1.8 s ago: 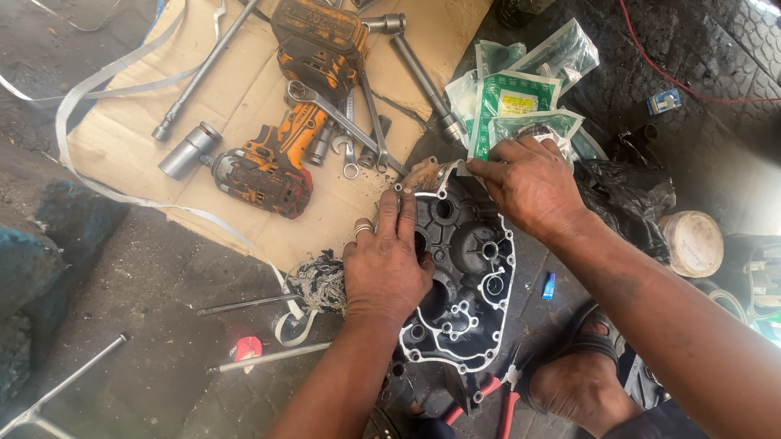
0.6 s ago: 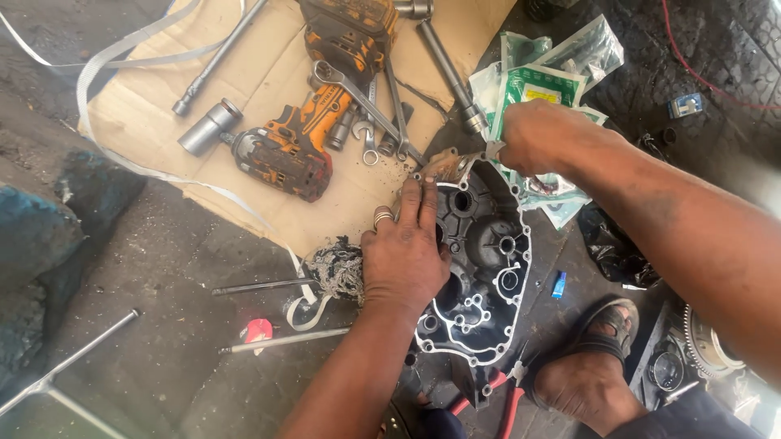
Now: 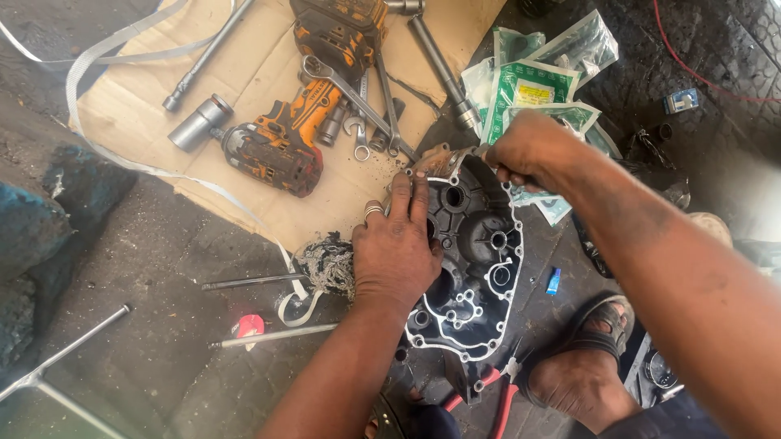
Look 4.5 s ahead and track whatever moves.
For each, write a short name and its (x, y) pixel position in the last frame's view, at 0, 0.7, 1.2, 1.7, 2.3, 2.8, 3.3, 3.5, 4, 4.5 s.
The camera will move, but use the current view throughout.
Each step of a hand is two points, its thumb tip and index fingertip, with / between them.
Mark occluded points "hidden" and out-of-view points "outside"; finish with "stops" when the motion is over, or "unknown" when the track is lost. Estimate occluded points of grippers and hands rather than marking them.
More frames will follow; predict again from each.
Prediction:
flat metal scraper blade: (486, 155) (489, 148) (489, 146) (489, 147) (488, 147) (484, 144) (483, 140) (487, 142) (506, 199) (487, 144)
right hand: (488, 161)/(500, 174) (499, 157)/(496, 150) (501, 157)/(499, 151) (500, 159)/(497, 151) (497, 156)/(497, 152) (486, 149)/(504, 146) (479, 151)/(509, 151) (479, 158)/(502, 151) (498, 195)/(516, 195) (486, 153)/(487, 131)

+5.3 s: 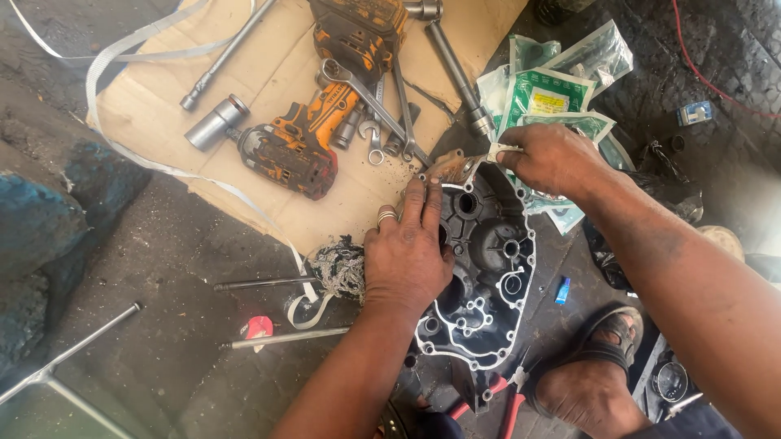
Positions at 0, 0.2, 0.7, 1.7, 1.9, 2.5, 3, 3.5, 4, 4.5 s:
flat metal scraper blade: (504, 151) (499, 150) (487, 155) (490, 155) (539, 102) (489, 170) (482, 178) (480, 193) (479, 208) (472, 195)
right hand: (501, 158)/(506, 139) (497, 155)/(497, 141) (506, 146)/(484, 144) (509, 150)/(509, 145) (529, 117)/(529, 114) (489, 179)/(495, 161) (501, 185)/(482, 168) (506, 216)/(484, 201) (491, 236)/(481, 208) (477, 210)/(479, 193)

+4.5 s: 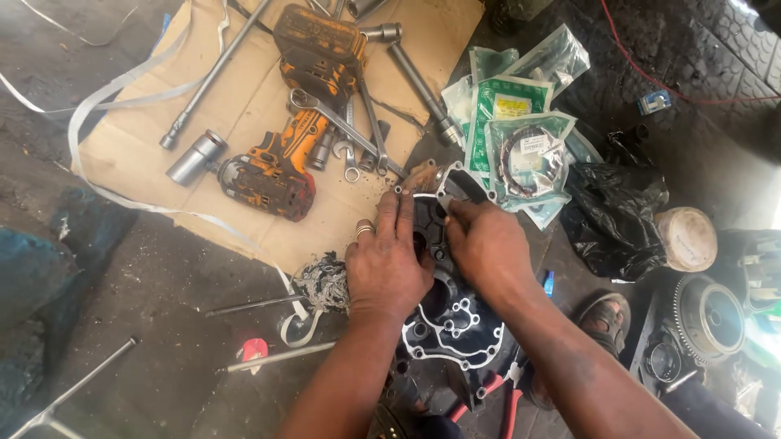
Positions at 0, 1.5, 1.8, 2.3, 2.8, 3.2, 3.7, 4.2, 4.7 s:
flat metal scraper blade: (444, 204) (480, 237) (472, 238) (482, 231) (460, 187) (465, 169) (470, 200) (464, 225) (450, 191)
left hand: (426, 257)/(402, 190) (422, 235)/(370, 201) (415, 236)/(386, 213) (409, 234)/(381, 215) (408, 235)/(382, 220) (412, 236)/(384, 215) stops
right hand: (450, 218)/(451, 201) (476, 251)/(490, 225) (464, 257)/(475, 219) (483, 224)/(483, 209) (477, 192)/(466, 181) (502, 180)/(453, 178) (468, 200)/(469, 193) (454, 192)/(448, 212) (451, 181)/(454, 209)

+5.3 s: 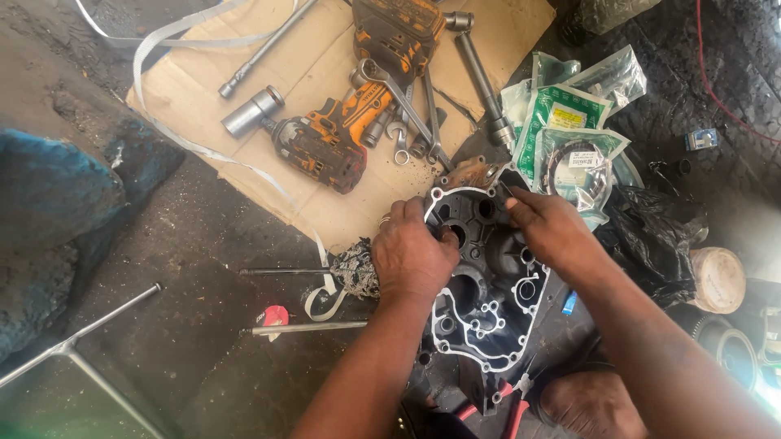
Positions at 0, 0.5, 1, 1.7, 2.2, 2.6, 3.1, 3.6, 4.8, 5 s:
flat metal scraper blade: (505, 199) (497, 195) (491, 201) (520, 192) (516, 196) (504, 197) (499, 195) hidden (543, 398) (539, 371)
left hand: (446, 234)/(420, 210) (448, 234)/(420, 208) (447, 234)/(419, 208) (444, 237)/(416, 208) (448, 234)/(421, 210) (447, 234)/(421, 210) (447, 234)/(422, 209) (458, 224)/(416, 195) (405, 280)/(369, 265) (411, 291)/(373, 273)
right hand: (510, 203)/(512, 198) (499, 210)/(503, 192) (488, 220)/(494, 188) (512, 207)/(517, 181) (518, 208)/(522, 204) (509, 205)/(514, 202) (513, 209)/(515, 204) (496, 400)/(495, 393) (551, 421)/(547, 394) (561, 398)/(549, 365)

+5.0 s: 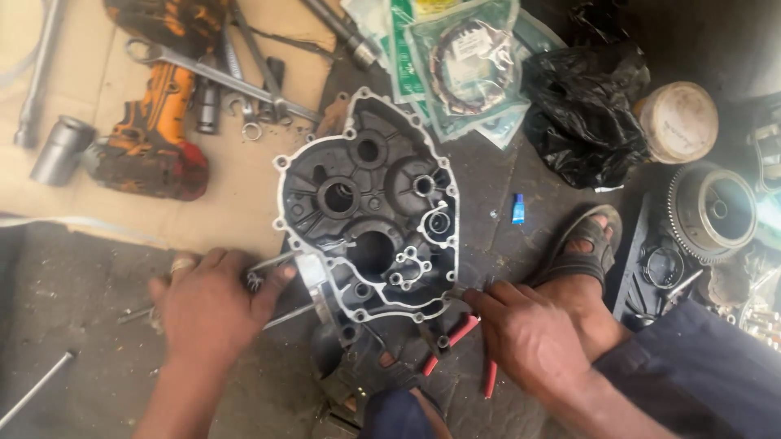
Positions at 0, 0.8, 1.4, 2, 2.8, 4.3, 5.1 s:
flat metal scraper blade: (459, 300) (447, 344) (481, 329) (467, 296) (449, 296) (338, 239) (263, 174)
left hand: (287, 270)/(247, 264) (289, 263)/(254, 275) (291, 270)/(259, 298) (291, 269)/(258, 296) (292, 270)/(260, 297) (278, 270)/(246, 291) (275, 271)/(243, 291)
right hand: (485, 320)/(469, 291) (467, 363)/(465, 352) (471, 307)/(467, 313) (469, 304)/(470, 308) (479, 310)/(461, 288) (345, 252)/(336, 209) (308, 175)/(268, 159)

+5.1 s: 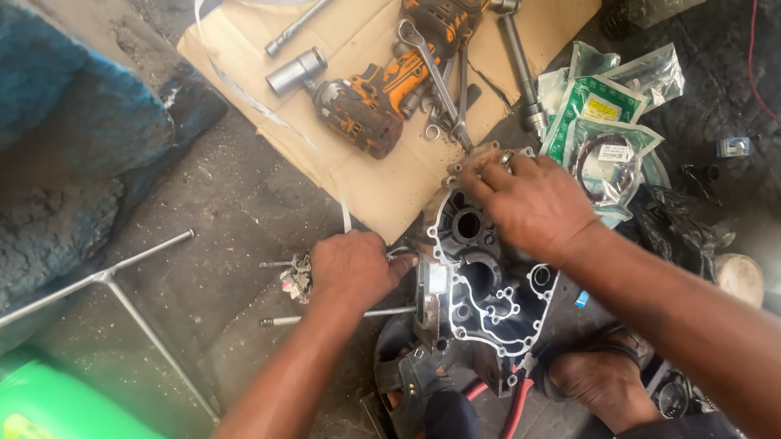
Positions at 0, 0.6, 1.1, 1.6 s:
flat metal scraper blade: (459, 180) (457, 190) (456, 198) (465, 188)
right hand: (503, 199)/(467, 171) (471, 193)/(459, 169) (453, 222)/(445, 183) (466, 204)/(472, 187)

